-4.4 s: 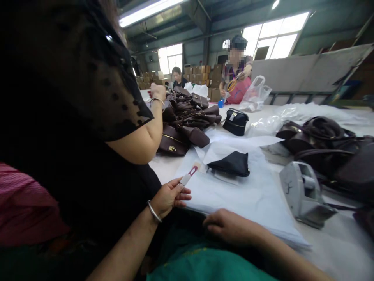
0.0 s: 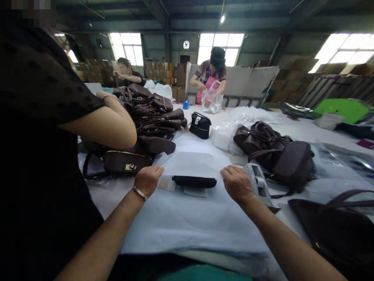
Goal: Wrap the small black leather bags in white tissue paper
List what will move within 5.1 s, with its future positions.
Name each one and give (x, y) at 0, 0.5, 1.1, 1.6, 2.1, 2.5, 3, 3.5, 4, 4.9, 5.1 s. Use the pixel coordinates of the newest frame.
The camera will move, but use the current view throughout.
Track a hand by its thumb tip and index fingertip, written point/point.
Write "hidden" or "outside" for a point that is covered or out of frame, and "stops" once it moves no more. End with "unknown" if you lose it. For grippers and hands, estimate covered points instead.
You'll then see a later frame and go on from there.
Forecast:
white tissue paper sheet: (193, 162) (187, 175) (194, 178) (199, 172) (200, 175) (200, 174) (193, 173) (194, 170) (198, 171) (197, 178) (199, 176)
left hand: (158, 173)/(163, 172) (153, 187)/(154, 187) (171, 176)/(172, 169) (192, 196)/(207, 175) (190, 188)/(207, 174) (192, 189)/(207, 173) (198, 189)/(207, 180) (211, 197)/(215, 186) (205, 171)/(202, 160) (206, 189)/(204, 170) (206, 190)/(203, 172)
right hand: (224, 174)/(222, 176) (221, 194)/(217, 193) (223, 197)/(218, 195) (226, 191)/(222, 188) (206, 203)/(205, 205) (204, 198)/(203, 200) (201, 182)/(200, 183) (190, 171)/(190, 161) (204, 168)/(207, 158) (205, 176)/(208, 164) (214, 177)/(214, 168)

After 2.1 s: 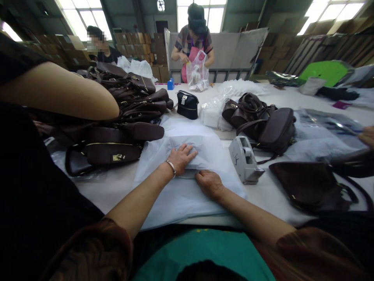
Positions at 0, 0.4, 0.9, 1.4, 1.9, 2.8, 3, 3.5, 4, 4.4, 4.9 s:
white tissue paper sheet: (190, 154) (190, 153) (182, 152) (183, 150) (187, 152) (188, 157) stops
left hand: (182, 168)/(197, 152) (184, 168)/(197, 151) (189, 168)/(197, 158) (201, 171)/(204, 161) (195, 150)/(191, 139) (197, 166)/(194, 149) stops
right hand: (199, 178)/(198, 180) (197, 174)/(196, 176) (190, 160)/(189, 161) (180, 152)/(179, 142) (194, 147)/(197, 137) (196, 154)/(198, 143) (204, 154)/(204, 146) (204, 206)/(207, 210) (198, 209)/(200, 213) (200, 204)/(197, 204) (196, 209)/(196, 210)

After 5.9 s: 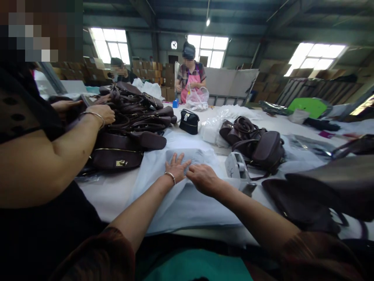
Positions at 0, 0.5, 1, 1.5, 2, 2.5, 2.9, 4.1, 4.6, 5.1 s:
white tissue paper sheet: (185, 163) (181, 165) (177, 166) (172, 165) (181, 164) (188, 165) (188, 166) (188, 161) (186, 164) (188, 164)
left hand: (188, 172)/(190, 161) (180, 162)/(183, 156) (153, 173)/(155, 162) (137, 167)/(136, 167) (190, 169)/(192, 163) (187, 169)/(191, 162) stops
right hand: (191, 176)/(188, 177) (185, 160)/(186, 160) (184, 159)/(188, 159) (185, 158)/(189, 159) (187, 158)/(190, 159) (213, 161)/(215, 167) (217, 158)/(217, 163) (217, 147)/(215, 150) (209, 148)/(209, 153) (211, 148)/(211, 152)

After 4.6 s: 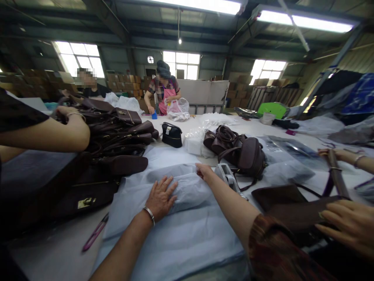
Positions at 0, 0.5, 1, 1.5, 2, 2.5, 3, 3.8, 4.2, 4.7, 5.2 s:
white tissue paper sheet: (172, 187) (175, 186) (171, 189) (172, 190) (175, 189) (172, 190) (169, 189) (165, 189) (163, 188) (171, 188) (172, 190)
small black leather bag: (172, 185) (175, 184) (171, 186) (172, 187) (173, 187) (171, 187) (169, 189) (167, 188) (165, 187) (171, 188) (172, 190)
left hand: (174, 197)/(177, 184) (175, 197)/(178, 184) (176, 197)/(179, 185) (176, 198)/(178, 184) (176, 198)/(178, 184) (177, 199)/(178, 185) (177, 201)/(179, 182) (132, 179)/(126, 184) (118, 180)/(118, 181) (174, 198)/(173, 184) (176, 201)/(176, 185)
right hand: (196, 163)/(197, 169) (198, 163)/(199, 167) (188, 170)/(190, 173) (189, 178)/(193, 176) (195, 170)/(195, 170) (206, 169)/(204, 166) (163, 190)/(159, 178) (161, 193)/(160, 180) (160, 193)/(160, 180) (162, 193)/(160, 180) (178, 181)/(174, 170)

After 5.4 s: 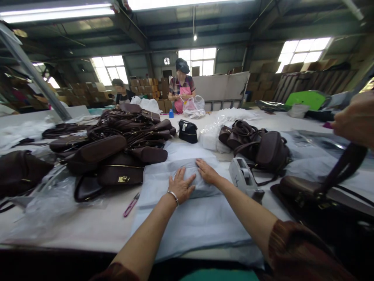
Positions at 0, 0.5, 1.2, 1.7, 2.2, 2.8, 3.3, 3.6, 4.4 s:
piece of clear tape: hidden hidden (261, 190) (248, 204) (197, 171) (197, 169) (197, 168) hidden hidden

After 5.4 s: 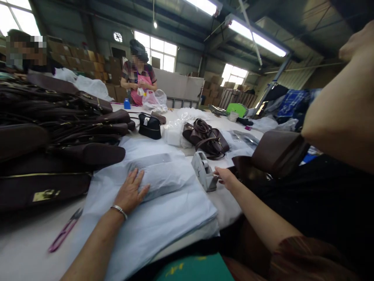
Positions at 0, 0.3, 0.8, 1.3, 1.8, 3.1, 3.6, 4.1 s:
piece of clear tape: hidden (214, 177) (216, 186) (155, 183) (145, 174) hidden hidden hidden
left hand: (147, 185)/(142, 171) (147, 185)/(142, 171) (147, 185)/(142, 171) (148, 187)/(142, 173) (148, 189)/(142, 172) (147, 180)/(145, 171) (139, 172)/(126, 163) (132, 168)/(124, 166)
right hand: (215, 167)/(213, 171) (214, 173)/(213, 174) (217, 185)/(218, 187) (162, 191)/(156, 176) (151, 178)/(145, 170) (155, 174)/(157, 160) (162, 168)/(170, 156) (164, 155)/(162, 159)

